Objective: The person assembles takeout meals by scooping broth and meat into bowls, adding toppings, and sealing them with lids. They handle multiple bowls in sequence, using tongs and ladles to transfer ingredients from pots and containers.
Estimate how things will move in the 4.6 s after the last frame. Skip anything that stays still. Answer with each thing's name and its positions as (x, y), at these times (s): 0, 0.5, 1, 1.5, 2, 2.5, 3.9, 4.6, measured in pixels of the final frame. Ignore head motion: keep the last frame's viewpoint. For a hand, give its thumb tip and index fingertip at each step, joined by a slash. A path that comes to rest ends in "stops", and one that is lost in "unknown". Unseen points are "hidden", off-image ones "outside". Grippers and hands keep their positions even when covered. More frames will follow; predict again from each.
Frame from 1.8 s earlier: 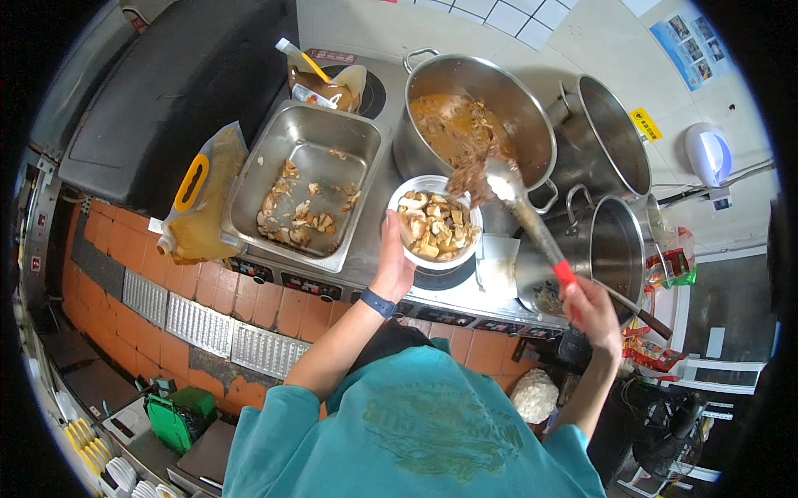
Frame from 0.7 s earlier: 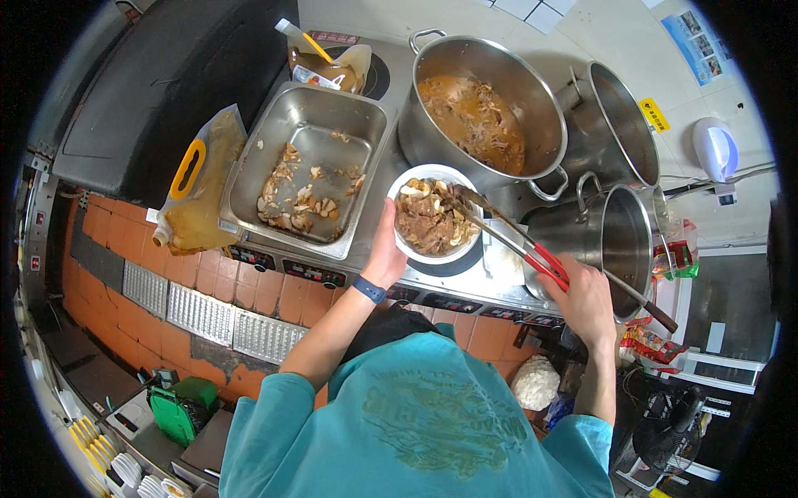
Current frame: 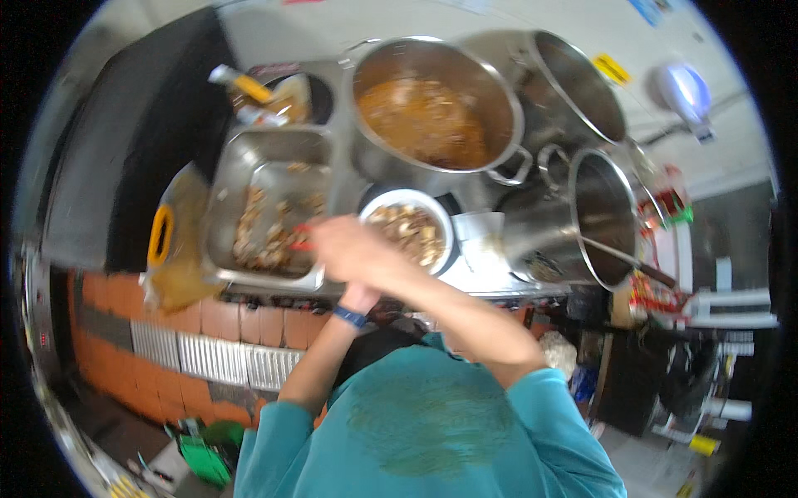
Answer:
white takeout bowl: (408, 232) (434, 271) (492, 270) (505, 257) (526, 266) (522, 274) (507, 271) (530, 263)
red-handled metal tongs: (299, 238) (296, 254) stops
portion of braised meat slices: (407, 234) (426, 281) (487, 278) (496, 265) (514, 271) (510, 275) (498, 278) (521, 268)
long metal ladle: (620, 256) (620, 256) (602, 258) (628, 274) (645, 310) (621, 333) (616, 263) (640, 305)
left hand: (358, 241)/(377, 232) (385, 255)/(409, 250) (444, 260)/(460, 247) (462, 235)/(477, 228) (492, 229)/(507, 232) (490, 230)/(505, 232) (469, 241)/(483, 238) (497, 224)/(512, 226)
right hand: (329, 254)/(322, 238) (635, 245)/(645, 232) (633, 298)/(635, 302) (656, 362)/(654, 346) (672, 417)/(673, 398) (648, 437)/(653, 414) (639, 301)/(642, 294) (669, 403)/(670, 383)

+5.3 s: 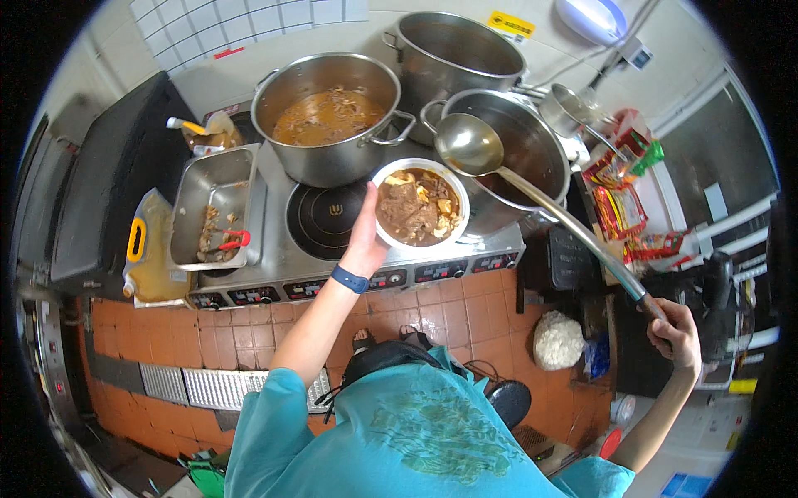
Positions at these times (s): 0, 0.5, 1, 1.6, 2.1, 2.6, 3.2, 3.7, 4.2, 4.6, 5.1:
white takeout bowl: (419, 205) (395, 285) (350, 469) outside outside outside outside stops
portion of braised meat slices: (409, 213) (393, 292) (360, 471) outside outside outside outside stops
long metal ladle: (549, 207) (560, 176) hidden hidden hidden hidden hidden hidden hidden hidden hidden
left hand: (370, 183)/(398, 183) (346, 286)/(359, 258) (318, 474)/(307, 447) outside outside outside outside outside outside outside outside
right hand: (657, 322)/(644, 310) (595, 174)/(589, 155) (427, 329)/(397, 293) outside outside outside outside outside outside outside outside

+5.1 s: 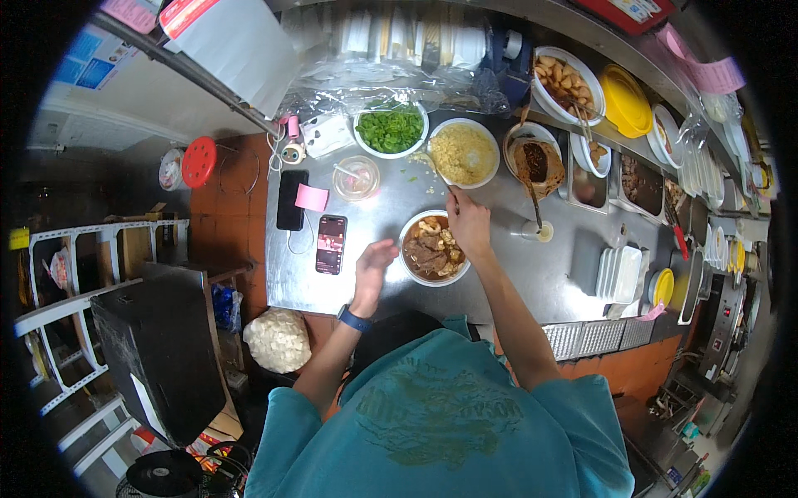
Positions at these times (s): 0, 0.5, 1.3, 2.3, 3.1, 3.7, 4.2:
small metal spoon: (435, 172) (452, 168) hidden (473, 178) stops
left hand: (383, 250)/(391, 241) (395, 266)/(399, 259) (403, 260)/(414, 260) (401, 261)/(409, 254) (409, 285)/(398, 271) (414, 291)/(408, 290) (416, 213)/(395, 196)
right hand: (450, 196)/(453, 186) (462, 182)/(463, 175) (407, 126)/(396, 112) (457, 237)/(454, 217) (543, 251)/(540, 228) (646, 135)/(650, 130) (631, 120)/(628, 113)

